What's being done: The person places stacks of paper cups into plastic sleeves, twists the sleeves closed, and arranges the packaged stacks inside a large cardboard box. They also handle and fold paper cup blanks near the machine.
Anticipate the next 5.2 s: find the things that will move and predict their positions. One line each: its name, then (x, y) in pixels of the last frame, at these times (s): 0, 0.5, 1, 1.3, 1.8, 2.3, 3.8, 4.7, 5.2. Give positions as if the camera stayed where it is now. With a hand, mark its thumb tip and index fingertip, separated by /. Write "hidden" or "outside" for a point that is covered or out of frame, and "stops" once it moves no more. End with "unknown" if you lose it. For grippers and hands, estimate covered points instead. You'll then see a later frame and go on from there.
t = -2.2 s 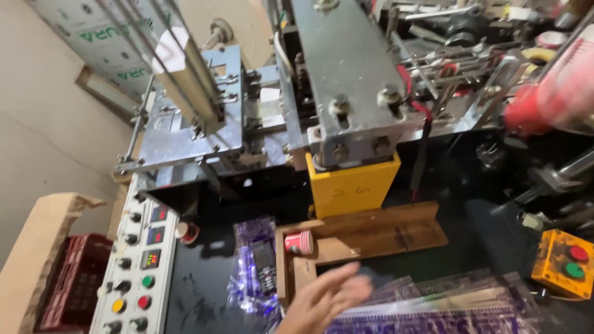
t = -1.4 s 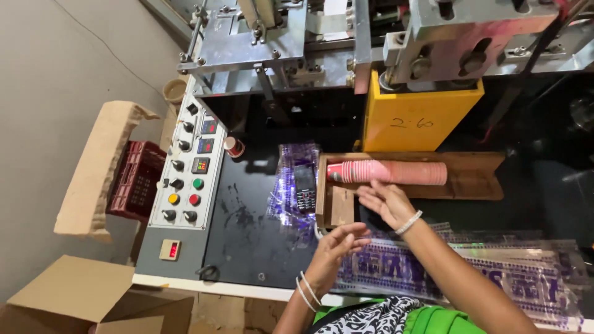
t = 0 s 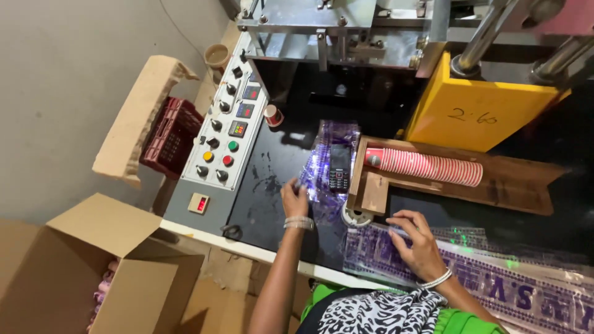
brown paper cover sheet: (137, 116) (137, 116) (137, 116) (137, 116) (137, 116) (137, 116) (136, 114) (143, 95) (125, 111)
left hand: (304, 188)/(296, 179) (320, 169)/(312, 161) (257, 295)/(260, 291) outside outside (132, 248)/(128, 234) (101, 158)/(103, 167) (119, 78)/(123, 79) (130, 60)/(134, 60)
right hand: (391, 235)/(391, 221) (402, 243)/(402, 231) (313, 283)/(306, 274) (268, 308)/(260, 301) (167, 316)/(159, 308) (153, 233)/(154, 226) (169, 132)/(173, 129) (173, 61)/(173, 60) (143, 67)/(144, 68)

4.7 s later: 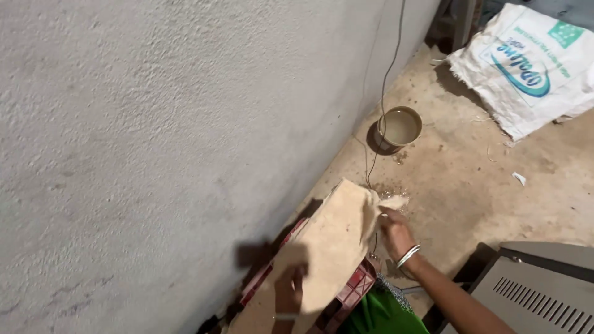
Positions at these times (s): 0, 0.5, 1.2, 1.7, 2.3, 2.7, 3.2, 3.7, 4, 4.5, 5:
brown paper cover sheet: (311, 260) (282, 292) (280, 286) (282, 286) (280, 290) (280, 290) (279, 296) (282, 288) (282, 290) (281, 288) (282, 285)
thick stack of paper cup blanks: hidden (352, 213) (352, 213) (352, 213) (352, 213) (352, 213) (351, 219) (354, 217) (354, 219) (358, 214) (378, 205)
left hand: (300, 269)/(304, 266) (313, 202)/(317, 198) (322, 212)/(315, 211) (322, 211)/(315, 212) (323, 210)/(316, 210) (321, 210)/(319, 208) (322, 208)/(317, 198) (322, 203)/(316, 197) (322, 202)/(324, 197) (329, 194)/(329, 203) (338, 196)/(332, 206)
right hand: (382, 230)/(376, 219) (338, 244)/(333, 231) (327, 210)/(334, 196) (329, 204)/(334, 196) (328, 214)/(330, 201) (330, 207)/(336, 206) (325, 224)/(323, 206) (332, 225)/(331, 204) (333, 228)/(327, 194) (338, 227)/(342, 186) (372, 219)/(385, 187)

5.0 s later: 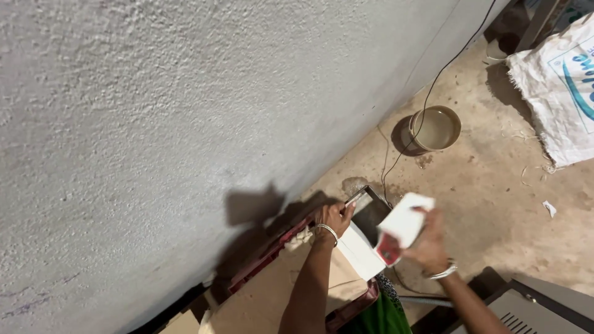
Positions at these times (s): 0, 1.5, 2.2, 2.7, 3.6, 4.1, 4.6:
brown paper cover sheet: (277, 295) (303, 287) stops
thick stack of paper cup blanks: (402, 225) (512, 330) outside outside outside outside outside
left hand: (355, 204)/(345, 212) (423, 265)/(427, 253) outside/(406, 329) outside outside unknown
right hand: (392, 241)/(415, 207) outside/(573, 316) outside outside outside outside outside

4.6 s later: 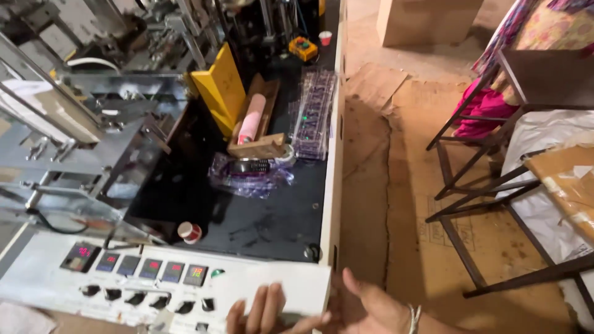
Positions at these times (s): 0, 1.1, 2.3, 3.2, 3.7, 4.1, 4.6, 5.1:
thick stack of paper cup blanks: (274, 289) (367, 177) (260, 211) (256, 208) (257, 197) (254, 198) (261, 198) (261, 198)
left hand: (299, 300)/(311, 309) (381, 185)/(403, 176) (258, 224)/(248, 238) (251, 220)/(243, 233) (270, 210)/(241, 204) (265, 208)/(240, 200) (333, 204)/(312, 196) (339, 211)/(315, 208)
right hand: (345, 267)/(304, 278) (394, 164)/(379, 173) (260, 184)/(256, 194) (255, 180)/(252, 190) (271, 188)/(246, 180) (268, 190)/(246, 185) (331, 188)/(309, 183) (338, 195)/(317, 190)

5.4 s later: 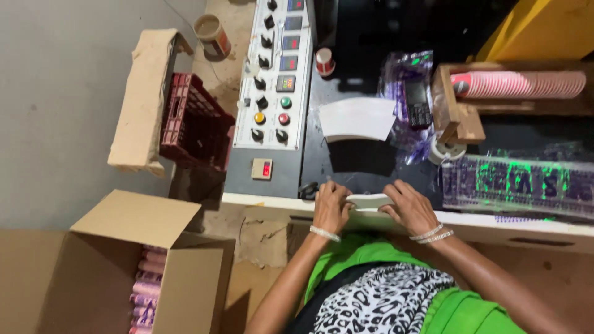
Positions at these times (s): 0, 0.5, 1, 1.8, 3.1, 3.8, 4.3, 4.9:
thin bundle of paper cup blanks: (368, 200) (369, 181) (377, 209) (377, 217) (358, 174) stops
thin bundle of paper cup blanks: hidden hidden hidden hidden (354, 109) (384, 185) (376, 211) (360, 167)
left hand: (350, 206)/(348, 198) (353, 184)/(355, 176) (363, 217)/(366, 195) (360, 224)/(366, 202) (330, 130)/(331, 103) (358, 202)/(371, 170) (361, 214)/(362, 212) (353, 177)/(351, 140)
right hand: (386, 211)/(390, 195) (395, 179)/(386, 170) (386, 222)/(386, 195) (383, 230)/(387, 200) (372, 129)/(377, 95) (389, 201)/(393, 165) (385, 224)/(389, 213) (363, 177)/(367, 143)

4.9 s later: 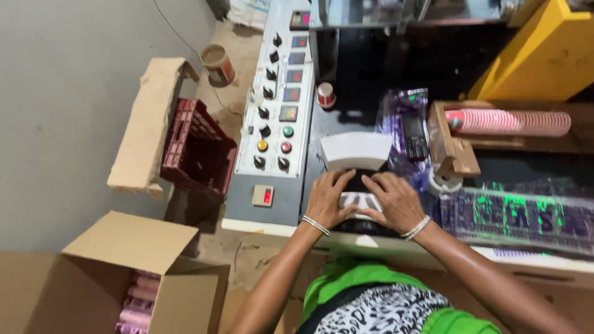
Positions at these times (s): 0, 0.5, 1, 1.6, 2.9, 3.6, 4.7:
thin bundle of paper cup blanks: hidden (362, 144) (382, 245) (370, 229) hidden hidden hidden
left hand: (353, 210)/(351, 174) (340, 151)/(348, 135) (361, 248)/(368, 228) (353, 225)/(356, 226) (362, 249)/(365, 240) (361, 238)/(366, 237) (365, 243)/(373, 220)
right hand: (362, 210)/(366, 177) (364, 159)/(371, 132) (387, 263)/(393, 229) (384, 235)/(388, 232) (389, 256)/(390, 234) (386, 248)/(388, 242) (395, 248)/(395, 214)

